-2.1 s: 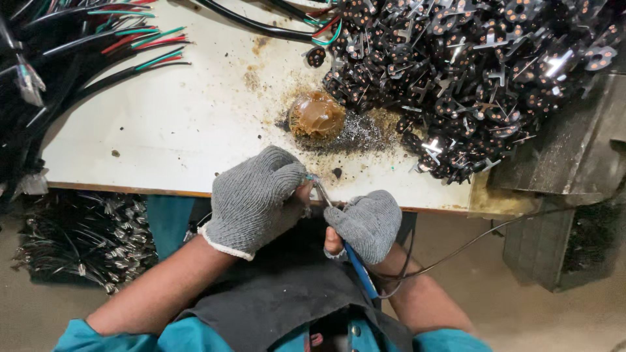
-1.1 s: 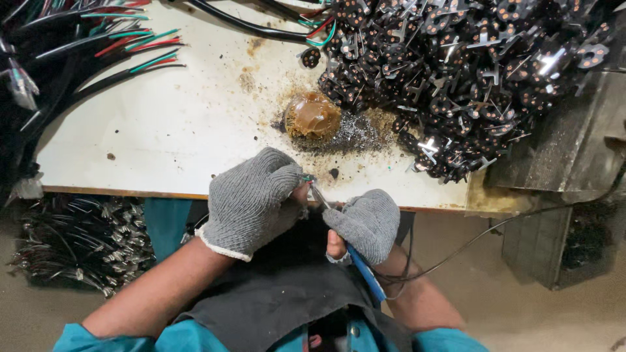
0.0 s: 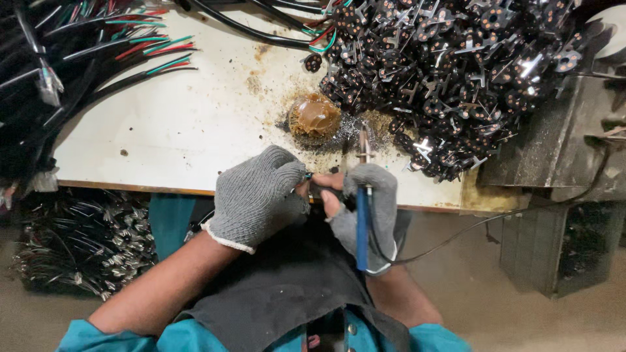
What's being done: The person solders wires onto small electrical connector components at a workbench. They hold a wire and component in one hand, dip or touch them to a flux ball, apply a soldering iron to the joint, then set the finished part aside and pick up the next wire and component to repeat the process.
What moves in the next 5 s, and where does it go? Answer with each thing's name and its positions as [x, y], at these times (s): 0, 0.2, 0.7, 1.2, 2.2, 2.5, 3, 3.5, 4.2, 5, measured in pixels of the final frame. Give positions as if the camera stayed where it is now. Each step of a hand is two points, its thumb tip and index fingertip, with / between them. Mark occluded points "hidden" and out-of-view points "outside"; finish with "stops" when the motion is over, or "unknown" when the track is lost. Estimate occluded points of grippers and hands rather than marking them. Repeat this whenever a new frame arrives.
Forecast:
blue-handled soldering iron: [363, 200] [351, 193] [425, 163] [399, 193] [344, 215] [376, 189] [353, 187] [353, 184] [374, 198] [368, 223]
black cable with round connector attached: [296, 185] [297, 186] [299, 183] [298, 184] [260, 206] [247, 184] hidden hidden hidden hidden
small round black connector: hidden hidden hidden [334, 172] [334, 172] [329, 168] [316, 172] stops
black cable with red and green wires: hidden hidden hidden hidden hidden hidden hidden hidden [215, 161] [290, 217]
left hand: [304, 185]/[299, 182] [304, 186]/[299, 178] [306, 180]/[299, 177] [306, 181]/[297, 179] [264, 216]/[257, 187] [241, 191]/[243, 171] [233, 135]/[228, 127] [53, 30]/outside [198, 192]/[204, 166] [295, 213]/[287, 217]
right hand: [329, 195]/[357, 176] [322, 186]/[320, 174] [398, 145]/[429, 143] [361, 174]/[370, 169] [328, 200]/[323, 193] [336, 174]/[342, 167] [315, 186]/[331, 170] [310, 187]/[332, 173] [316, 199]/[342, 171] [314, 216]/[315, 209]

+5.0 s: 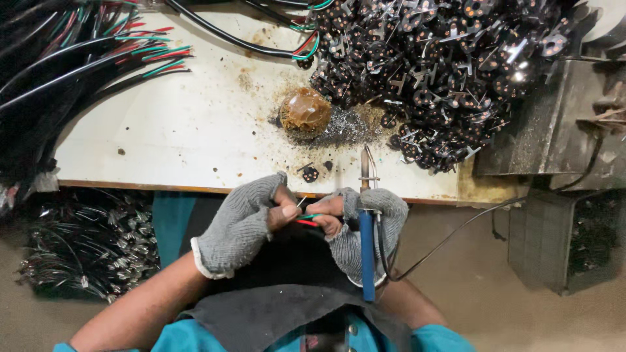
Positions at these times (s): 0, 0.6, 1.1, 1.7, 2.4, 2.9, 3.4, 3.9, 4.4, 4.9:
blue-handled soldering iron: [367, 220] [370, 206] [368, 204] [371, 182] [346, 192] [361, 218] [357, 227] [348, 231] [358, 226] [349, 231]
black cable with red and green wires: [289, 217] [279, 213] [277, 208] [247, 128] [251, 170] [293, 182] stops
left hand: [294, 212]/[285, 217] [306, 221]/[301, 215] [305, 220]/[294, 207] [277, 131]/[265, 128] [276, 172]/[267, 169] [301, 190]/[295, 181] [303, 183]/[295, 179] [304, 187]/[294, 178] [304, 182]/[295, 177] [306, 187]/[293, 181]
right hand: [312, 215]/[314, 208] [314, 214]/[321, 209] [316, 214]/[329, 204] [331, 168]/[355, 161] [308, 186]/[322, 168] [341, 227]/[351, 195] [338, 218]/[338, 204] [334, 218]/[329, 208] [341, 219]/[343, 201] [333, 222]/[330, 212]

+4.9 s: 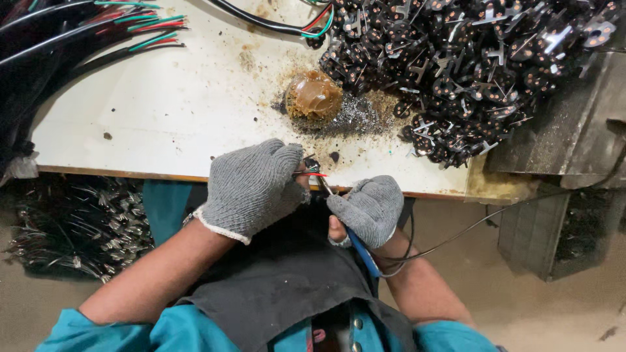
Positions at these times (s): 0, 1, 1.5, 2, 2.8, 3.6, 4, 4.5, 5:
blue-handled soldering iron: [346, 225] [365, 180] [377, 177] [376, 180] [364, 185] [372, 182] [367, 189] [380, 175] [374, 181]
small round black connector: [311, 165] [310, 164] [314, 165] [315, 176] [302, 147] [309, 148] [296, 146] [270, 78] [270, 102]
black cable with red and green wires: [294, 174] [296, 175] [295, 176] [294, 186] [284, 173] [287, 174] [282, 177] [251, 106] [242, 140]
left hand: [304, 178]/[290, 172] [303, 182]/[294, 170] [309, 184]/[297, 164] [302, 190]/[299, 189] [299, 191]/[291, 178] [308, 185]/[300, 178] [301, 179]/[290, 174] [281, 113]/[270, 110] [277, 142]/[263, 139]
right hand: [329, 214]/[327, 205] [329, 180]/[361, 154] [328, 172]/[345, 163] [324, 181]/[339, 171] [309, 178]/[322, 179] [314, 185]/[328, 179] [320, 183]/[348, 176] [334, 164]/[367, 159] [324, 166]/[355, 155]

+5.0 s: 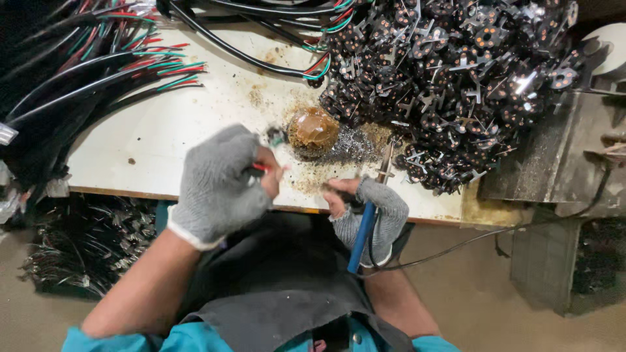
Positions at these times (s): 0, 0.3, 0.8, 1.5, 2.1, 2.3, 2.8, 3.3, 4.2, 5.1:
blue-handled soldering iron: [371, 206] [369, 222] [344, 205] [341, 208] [346, 241] [347, 246] [340, 250] [337, 246] [341, 250] [384, 227]
small round black connector: [275, 135] [318, 204] [305, 187] stops
black cable with red and green wires: [249, 167] [279, 213] [280, 195] [286, 194] [290, 193] stops
left hand: [280, 170]/[268, 166] [303, 233]/[298, 230] [296, 203]/[289, 194] [299, 194]/[292, 186] [300, 194]/[293, 185] [299, 194]/[292, 186] [304, 193]/[293, 192] [303, 192]/[294, 188] stops
right hand: [324, 192]/[353, 183] [308, 219]/[327, 195] [308, 198]/[312, 173] [304, 203]/[317, 182] [322, 235]/[334, 211] [326, 233]/[330, 221] [326, 238]/[323, 225] [324, 235]/[321, 223] [324, 236]/[320, 226] [360, 229]/[366, 195]

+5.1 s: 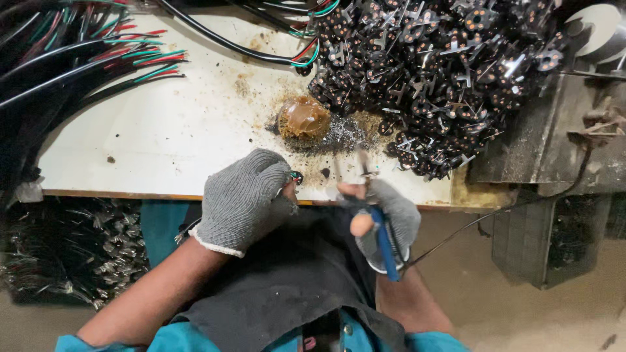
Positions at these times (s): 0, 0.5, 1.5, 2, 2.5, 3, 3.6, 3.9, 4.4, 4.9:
blue-handled soldering iron: [377, 215] [402, 172] [345, 208] [349, 210] [325, 206] [347, 191] [339, 195] [338, 195] [356, 192] [366, 199]
black cable with red and green wires: [285, 184] [285, 184] [285, 186] [284, 185] [239, 206] hidden hidden hidden hidden hidden
small round black connector: hidden hidden [322, 175] [321, 174] [321, 174] [317, 171] [307, 179] [305, 179] [303, 174] [303, 174]
black cable with red and green wires: hidden hidden hidden hidden hidden hidden [63, 61] [0, 111] [96, 143] [177, 200]
left hand: [293, 183]/[283, 178] [292, 181]/[284, 179] [290, 187]/[282, 182] [289, 186]/[283, 182] [247, 213]/[240, 187] [318, 69]/[317, 32] [46, 55]/[39, 49] [55, 103]/[43, 100] [114, 155]/[97, 153] [192, 201]/[183, 187]
right hand: [353, 219]/[357, 184] [361, 157]/[367, 150] [318, 190]/[318, 186] [313, 195]/[326, 186] [307, 186]/[299, 176] [331, 174]/[321, 164] [305, 187]/[311, 179] [305, 190]/[312, 177] [309, 186]/[332, 169] [315, 187]/[332, 170]

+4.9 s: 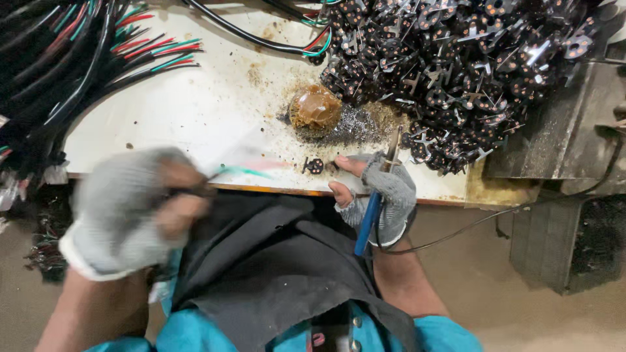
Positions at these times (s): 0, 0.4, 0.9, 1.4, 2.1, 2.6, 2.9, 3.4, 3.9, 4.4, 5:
blue-handled soldering iron: [378, 193] [390, 208] [374, 211] [375, 232] [371, 191] [374, 195] [374, 194] [373, 190] [385, 183] [360, 185] [345, 182]
black cable with red and green wires: [191, 188] [283, 214] [289, 209] [285, 203] [277, 198] [284, 199] [284, 198] [279, 196] [265, 153] [252, 122] [267, 178]
left hand: [205, 189]/[196, 175] [272, 228]/[268, 217] [304, 219]/[302, 211] [301, 215]/[307, 183] [302, 201]/[296, 192] [305, 205]/[297, 196] [306, 203]/[299, 194] [305, 202]/[296, 191] [289, 150]/[275, 150] [287, 123]/[272, 122] [294, 184]/[281, 173]
right hand: [326, 179]/[344, 162] [331, 207]/[338, 198] [317, 212]/[326, 203] [323, 215]/[332, 214] [316, 210]/[338, 181] [321, 202]/[355, 176] [323, 197]/[355, 178] [320, 198]/[334, 185] [337, 173]/[379, 156] [329, 170]/[333, 163] [309, 181]/[325, 167]

